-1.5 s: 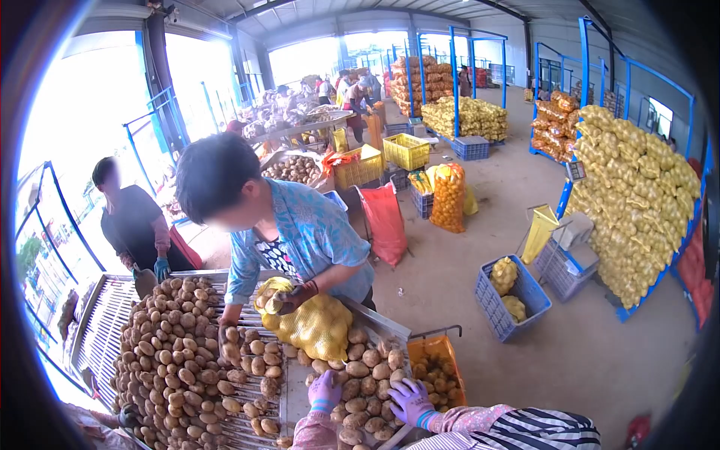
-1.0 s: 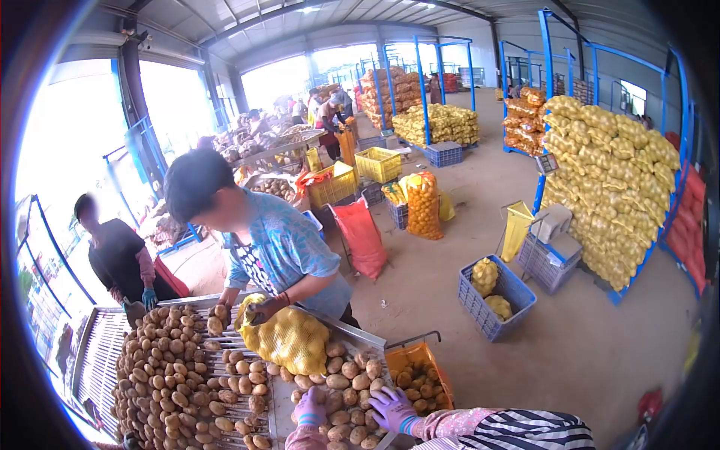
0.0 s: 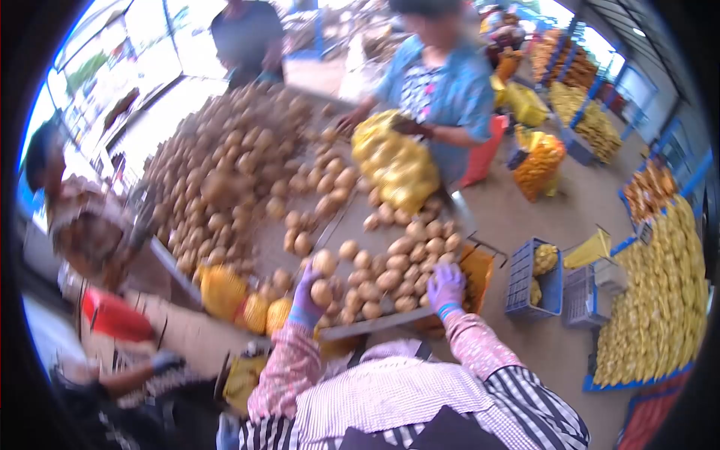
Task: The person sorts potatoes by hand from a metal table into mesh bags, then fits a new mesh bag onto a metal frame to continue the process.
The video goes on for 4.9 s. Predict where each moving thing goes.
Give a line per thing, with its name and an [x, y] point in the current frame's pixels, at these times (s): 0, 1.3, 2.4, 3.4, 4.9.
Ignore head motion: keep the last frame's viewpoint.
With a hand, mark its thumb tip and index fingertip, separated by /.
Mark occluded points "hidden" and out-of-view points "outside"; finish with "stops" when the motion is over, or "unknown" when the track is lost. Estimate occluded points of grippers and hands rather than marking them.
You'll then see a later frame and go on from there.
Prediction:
handful of potatoes: [323, 277] [253, 325] [254, 325] [257, 323] [265, 311]
left hand: [325, 281]/[325, 261] [233, 313]/[244, 298] [227, 315]/[242, 300] [228, 317]/[243, 301] [226, 322]/[237, 306]
right hand: [430, 282]/[436, 268] [313, 296]/[311, 273] [280, 254]/[276, 246] [259, 306]/[255, 291] [261, 285]/[257, 298]

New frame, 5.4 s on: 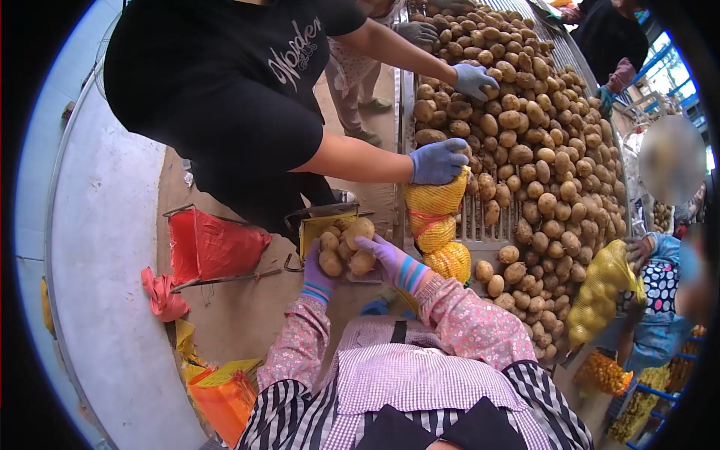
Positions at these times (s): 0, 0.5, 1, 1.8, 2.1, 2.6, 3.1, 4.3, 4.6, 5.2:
handful of potatoes: [347, 249] [340, 235] hidden hidden hidden hidden hidden hidden hidden hidden
left hand: [314, 236]/[333, 231] [337, 255]/[338, 250] [470, 278]/[480, 265] unknown
right hand: [360, 238]/[355, 236] [429, 269]/[414, 265] [491, 295]/[496, 279] [492, 331]/[502, 323] [510, 350]/[523, 337] [536, 302]/[557, 293] [561, 207]/[582, 198] [517, 284]/[531, 271] [512, 316]/[530, 303] [486, 328]/[501, 316]

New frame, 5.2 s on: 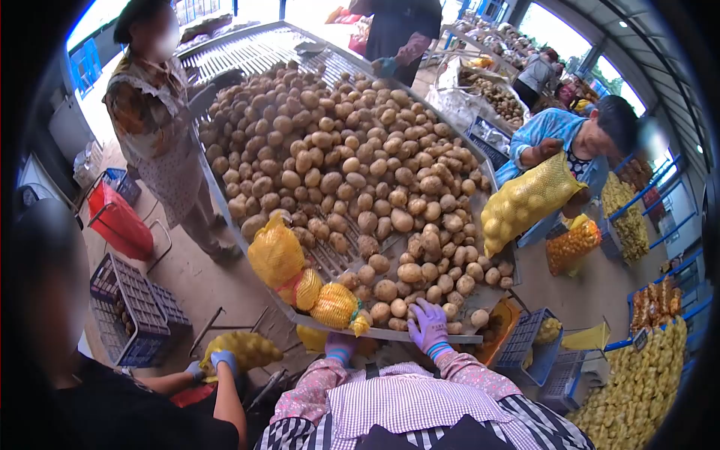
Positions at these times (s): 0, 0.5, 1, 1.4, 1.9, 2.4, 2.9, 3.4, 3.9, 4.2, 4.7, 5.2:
yellow mesh bag: hidden hidden hidden hidden hidden hidden [345, 346] [315, 348] [281, 374] [294, 374] [220, 387] [244, 382]
left hand: [358, 334]/[345, 325] [353, 329]/[348, 327] [352, 324]/[347, 321] [350, 326]/[346, 322] [339, 325]/[332, 323] [319, 319]/[312, 313] [325, 330]/[320, 322] [263, 346]/[271, 335] [240, 400]/[242, 380] [236, 392]/[244, 373] [177, 412]/[182, 396] [190, 395]/[197, 374]
right hand: [409, 323]/[412, 306] [412, 323]/[415, 308] [412, 324]/[414, 308] [411, 323]/[413, 308] [411, 323]/[414, 307] [412, 323]/[415, 308] [413, 324]/[416, 308] [412, 321]/[415, 305] [409, 332]/[409, 314] [359, 376]/[343, 360] [368, 360]/[362, 341] [313, 402]/[302, 379]

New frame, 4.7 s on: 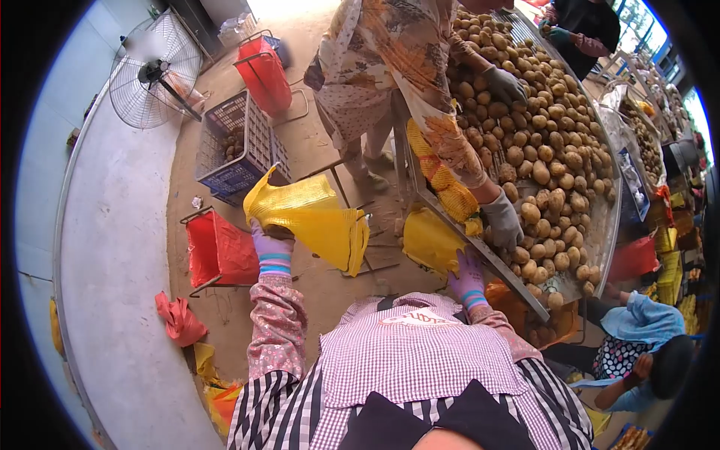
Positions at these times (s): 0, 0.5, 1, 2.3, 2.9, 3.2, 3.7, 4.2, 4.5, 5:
yellow mesh bag: [309, 216] [353, 206] [387, 237] [360, 257] [349, 213] [352, 218] [346, 188] [337, 193] [335, 183] [336, 182]
left hand: [249, 216]/[264, 207] [287, 194]/[307, 182] [343, 242]/[347, 232] [327, 241]/[331, 234] [312, 218]/[302, 201] [328, 195]/[324, 174] [324, 196]/[322, 191] [309, 194]/[310, 193] [307, 185]/[306, 185] [309, 184]/[310, 179]
right hand: [452, 272]/[458, 252] [403, 259]/[405, 235] [423, 253]/[408, 251] [374, 226]/[369, 226] [369, 179]/[366, 180] [342, 194]/[342, 188] [370, 184]/[369, 177] [357, 173]/[358, 171] [356, 162]/[358, 159] [356, 160]/[356, 154]

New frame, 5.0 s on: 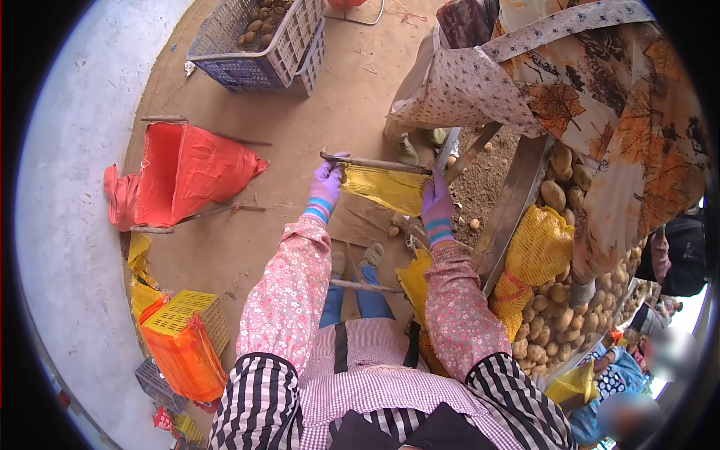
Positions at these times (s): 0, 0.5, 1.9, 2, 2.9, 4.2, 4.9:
yellow mesh bag: [382, 187] [383, 187] [370, 231] [371, 234] [370, 221] stops
left hand: [343, 163]/[347, 155] [340, 167]/[341, 164] [324, 244]/[321, 246] [322, 247]/[319, 248] [331, 229]/[324, 219] [478, 354]/[490, 337] [509, 372]/[517, 363]
right hand: [427, 180]/[430, 166] [426, 179]/[428, 172] [409, 256]/[416, 258] [405, 261]/[412, 260] [426, 285]/[427, 274] [515, 381]/[522, 381] [514, 377]/[519, 379]

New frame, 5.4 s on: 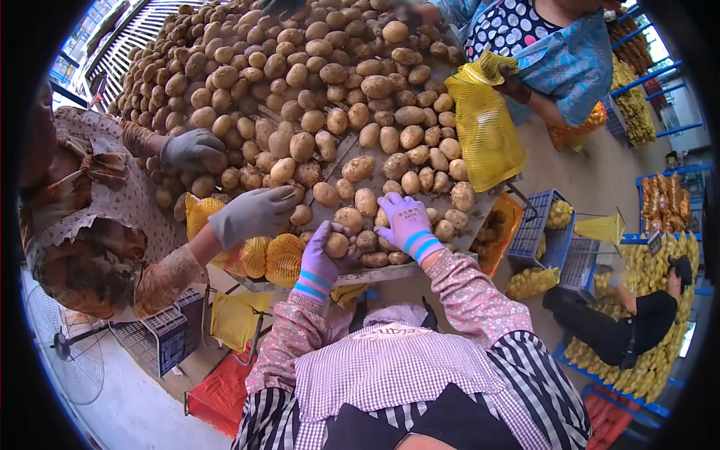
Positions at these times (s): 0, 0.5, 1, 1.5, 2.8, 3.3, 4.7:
handful of potatoes: [335, 244] [327, 246] [312, 240] [320, 248] [228, 331] hidden hidden
potato: [386, 216] [358, 200] [354, 215] [337, 239] [228, 320] hidden hidden
left hand: [324, 224]/[337, 222] [317, 239]/[332, 220] [299, 232]/[325, 220] [299, 253]/[318, 223] [223, 338]/[230, 327] [237, 292]/[239, 280] [297, 105]/[280, 92]
right hand: [380, 229]/[381, 202] [343, 218]/[348, 203] [346, 218]/[349, 199] [417, 246]/[416, 219] [227, 334]/[224, 316] [362, 257]/[352, 233] [413, 240]/[418, 219]

